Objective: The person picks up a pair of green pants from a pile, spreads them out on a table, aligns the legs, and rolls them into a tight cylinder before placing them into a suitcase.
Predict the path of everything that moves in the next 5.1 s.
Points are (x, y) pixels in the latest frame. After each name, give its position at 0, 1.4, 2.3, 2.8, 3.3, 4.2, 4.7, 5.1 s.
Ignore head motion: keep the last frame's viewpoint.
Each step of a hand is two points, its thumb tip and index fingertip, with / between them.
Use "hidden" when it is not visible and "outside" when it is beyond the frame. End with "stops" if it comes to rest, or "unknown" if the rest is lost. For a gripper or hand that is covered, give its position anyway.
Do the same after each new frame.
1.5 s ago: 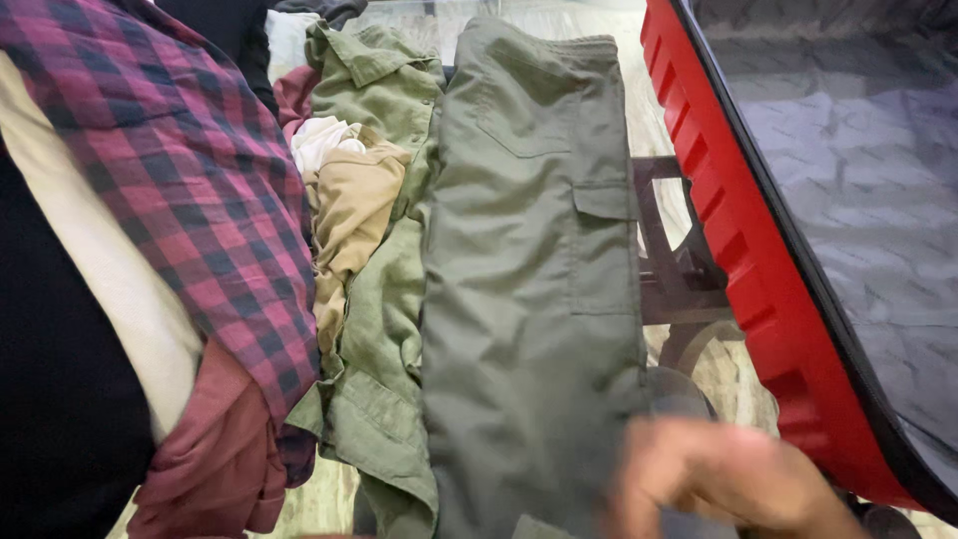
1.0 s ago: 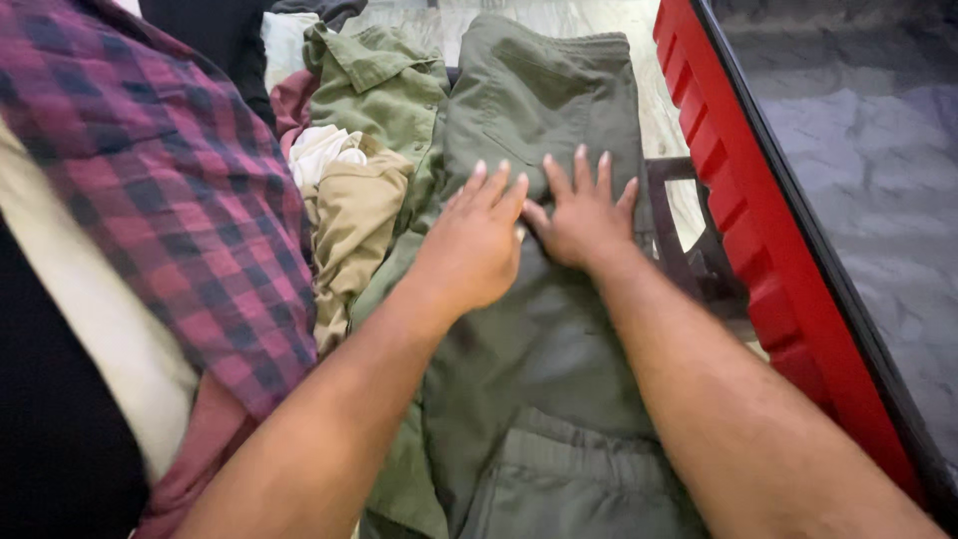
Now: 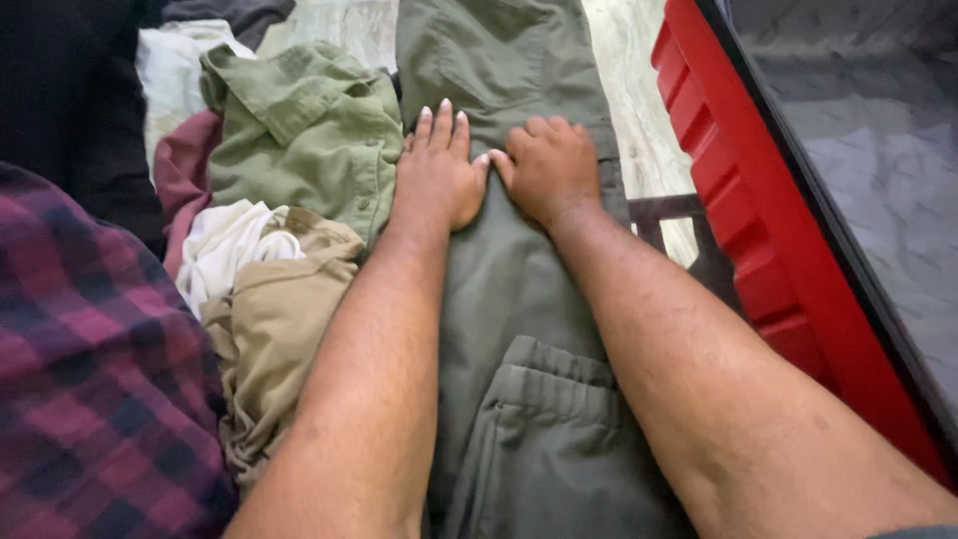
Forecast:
olive green cargo pants: (521, 247) (536, 293) (537, 279) (538, 274) (545, 289) (561, 397) (554, 361) (554, 366)
left hand: (486, 161)/(459, 114) outside (536, 327)/(488, 251) (534, 310)/(488, 239) (468, 372)/(422, 318) outside outside outside
right hand: (497, 162)/(520, 143) (530, 295)/(536, 224) (537, 255)/(554, 198) (547, 313)/(565, 254) (629, 352)/(688, 294) outside outside/(706, 474) outside/(748, 501)

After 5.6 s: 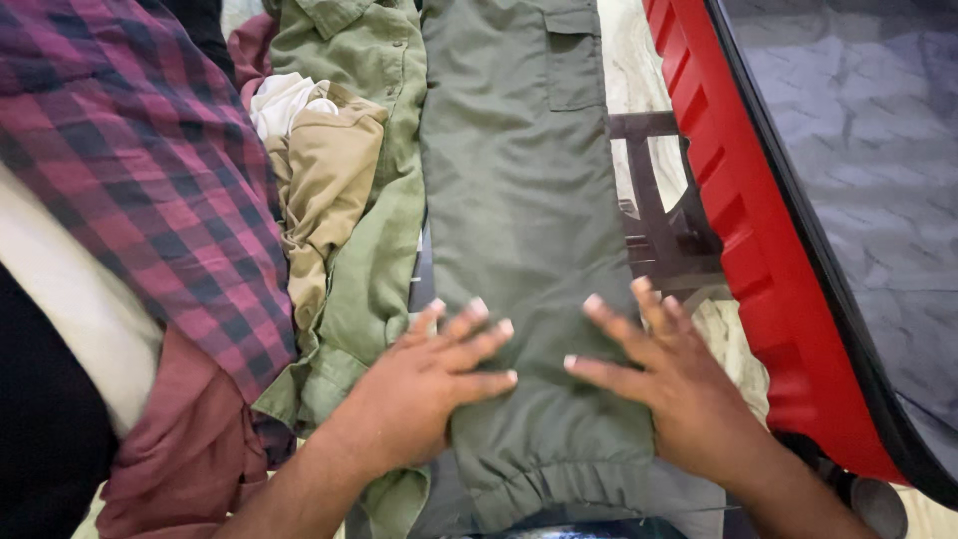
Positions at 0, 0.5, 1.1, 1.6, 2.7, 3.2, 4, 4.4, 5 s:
olive green cargo pants: (521, 177) (525, 180) (523, 175) (526, 167) (526, 139) (534, 177) stops
left hand: (443, 407)/(509, 378) (482, 332)/(499, 324) (536, 385)/(513, 283) (507, 381)/(510, 306) (465, 298)/(458, 217) (462, 375)/(445, 277) (448, 393)/(444, 288) (507, 418)/(511, 333) (525, 386)/(518, 360)
right hand: (640, 401)/(576, 359) (616, 334)/(601, 328) (544, 308)/(538, 246) (527, 304)/(523, 243) (518, 221)/(541, 233) (530, 286)/(571, 306) (530, 306)/(582, 325) (530, 301)/(578, 319) (534, 384)/(562, 349)

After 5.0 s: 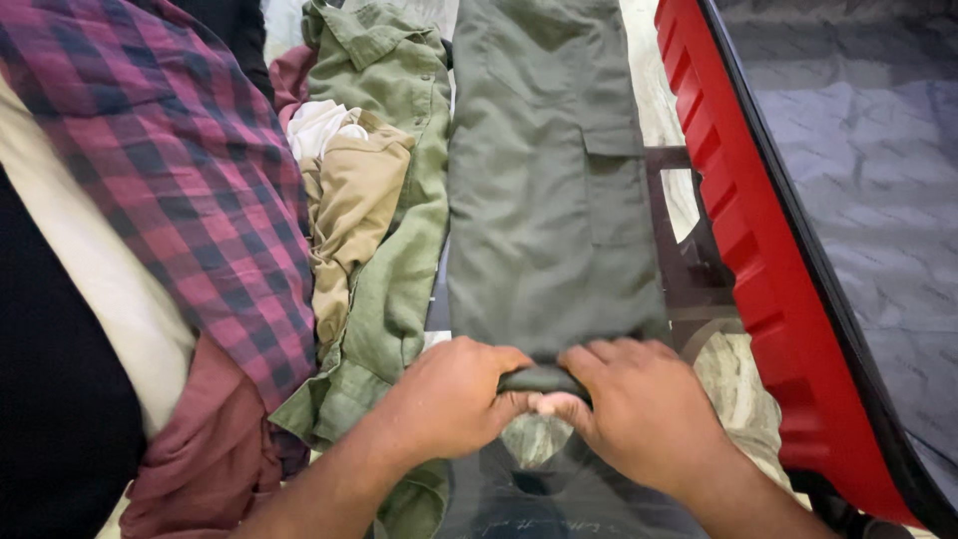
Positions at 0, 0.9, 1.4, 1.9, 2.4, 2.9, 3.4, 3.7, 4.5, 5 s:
olive green cargo pants: (551, 210) (544, 247) (549, 249) (543, 245) (550, 244) (546, 245) (547, 243) (550, 243) stops
left hand: (535, 406)/(528, 380) (478, 199)/(443, 174) (502, 193)/(487, 171) (452, 185)/(452, 180) (435, 182)/(441, 159) (427, 174)/(421, 153) (420, 164)/(447, 171) (456, 182)/(462, 181) (564, 260)/(543, 197) (455, 192)/(456, 178)
right hand: (544, 404)/(572, 370) (505, 239)/(516, 182) (508, 228)/(520, 180) (510, 223)/(526, 180) (515, 222)/(529, 180) (501, 244)/(503, 189) (481, 263)/(494, 199) (489, 255)/(496, 200) (511, 275)/(500, 214) (505, 243)/(512, 203)

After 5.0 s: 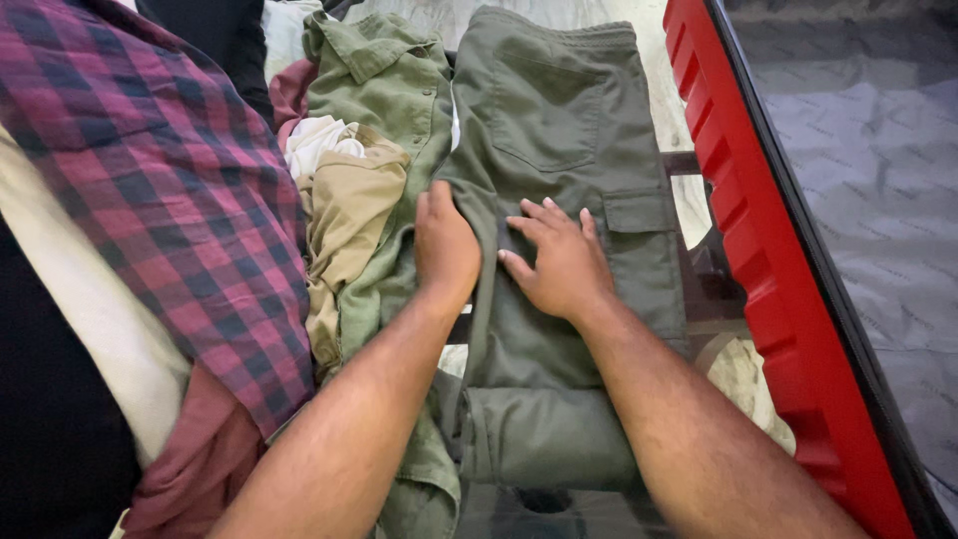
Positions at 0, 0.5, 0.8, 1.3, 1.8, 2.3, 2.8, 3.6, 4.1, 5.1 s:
left hand: (458, 210)/(459, 194) (418, 198)/(477, 209) (394, 198)/(484, 202) (463, 215)/(484, 209) (461, 251)/(478, 254) (462, 296)/(461, 255) (474, 327)/(432, 254) (502, 395)/(452, 325) (488, 371)/(472, 342) (438, 395)/(420, 386)
right hand: (509, 261)/(516, 220) (621, 225)/(665, 191) (632, 242)/(678, 231) (673, 223)/(707, 218) (676, 207)/(716, 193) (652, 242)/(698, 195) (645, 245)/(695, 203) (616, 243)/(675, 171) (561, 485)/(542, 373) (554, 458)/(532, 349)

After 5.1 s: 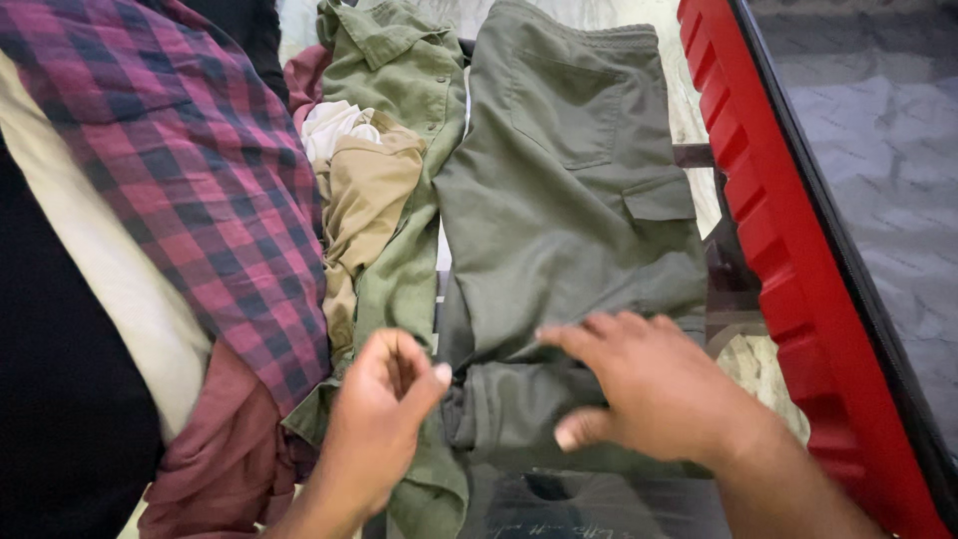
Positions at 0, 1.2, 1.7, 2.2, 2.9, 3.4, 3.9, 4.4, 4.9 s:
left hand: (449, 372)/(432, 362) (486, 182)/(466, 172) (498, 215)/(449, 169) (457, 192)/(451, 154) (445, 171)/(451, 186) (471, 223)/(454, 210) (450, 227)/(434, 231) (443, 171)/(423, 175) (424, 180)/(410, 166)
right hand: (564, 434)/(544, 329) (549, 143)/(565, 112) (544, 125)/(565, 88) (500, 275)/(512, 212) (479, 323)/(487, 250) (494, 293)/(504, 236) (475, 312)/(485, 238) (464, 365)/(473, 257) (463, 355)/(465, 293)

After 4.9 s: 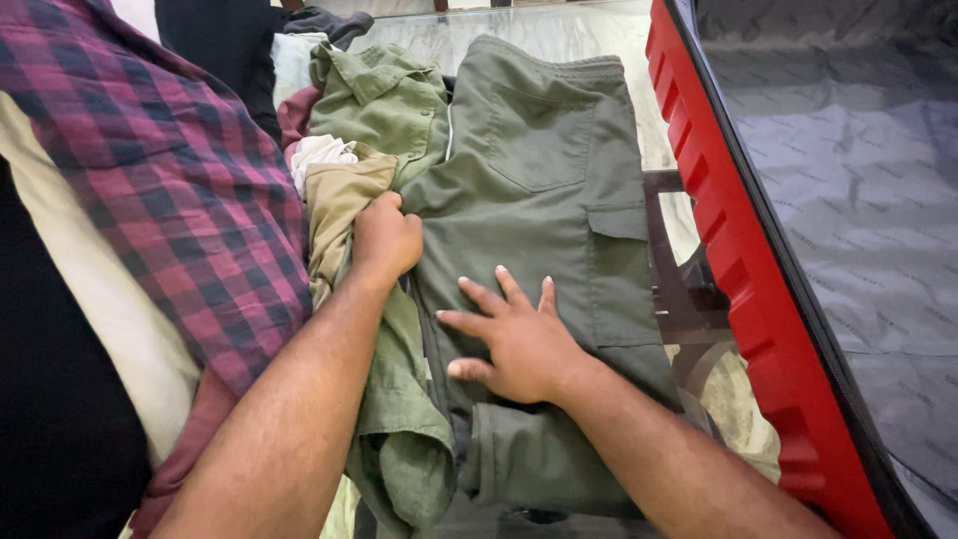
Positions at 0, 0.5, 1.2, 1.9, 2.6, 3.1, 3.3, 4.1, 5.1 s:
olive green cargo pants: (542, 277) (541, 278) (538, 278) (550, 281) (560, 283) (563, 279) (563, 277) (553, 275) (550, 261)
left hand: (409, 211)/(396, 198) (415, 197)/(409, 215) (441, 248)/(409, 177) (462, 286)/(483, 204) (500, 275)/(453, 195) (474, 300)/(488, 253) (481, 327)/(487, 270) (485, 375)/(488, 354) (474, 374)/(473, 341)
right hand: (448, 381)/(448, 320) (439, 371)/(464, 371) (478, 296)/(491, 220) (509, 241)/(499, 219) (488, 252)/(474, 208) (497, 203)/(502, 194) (510, 210)/(514, 177) (514, 204)/(516, 178) (514, 443)/(496, 352)

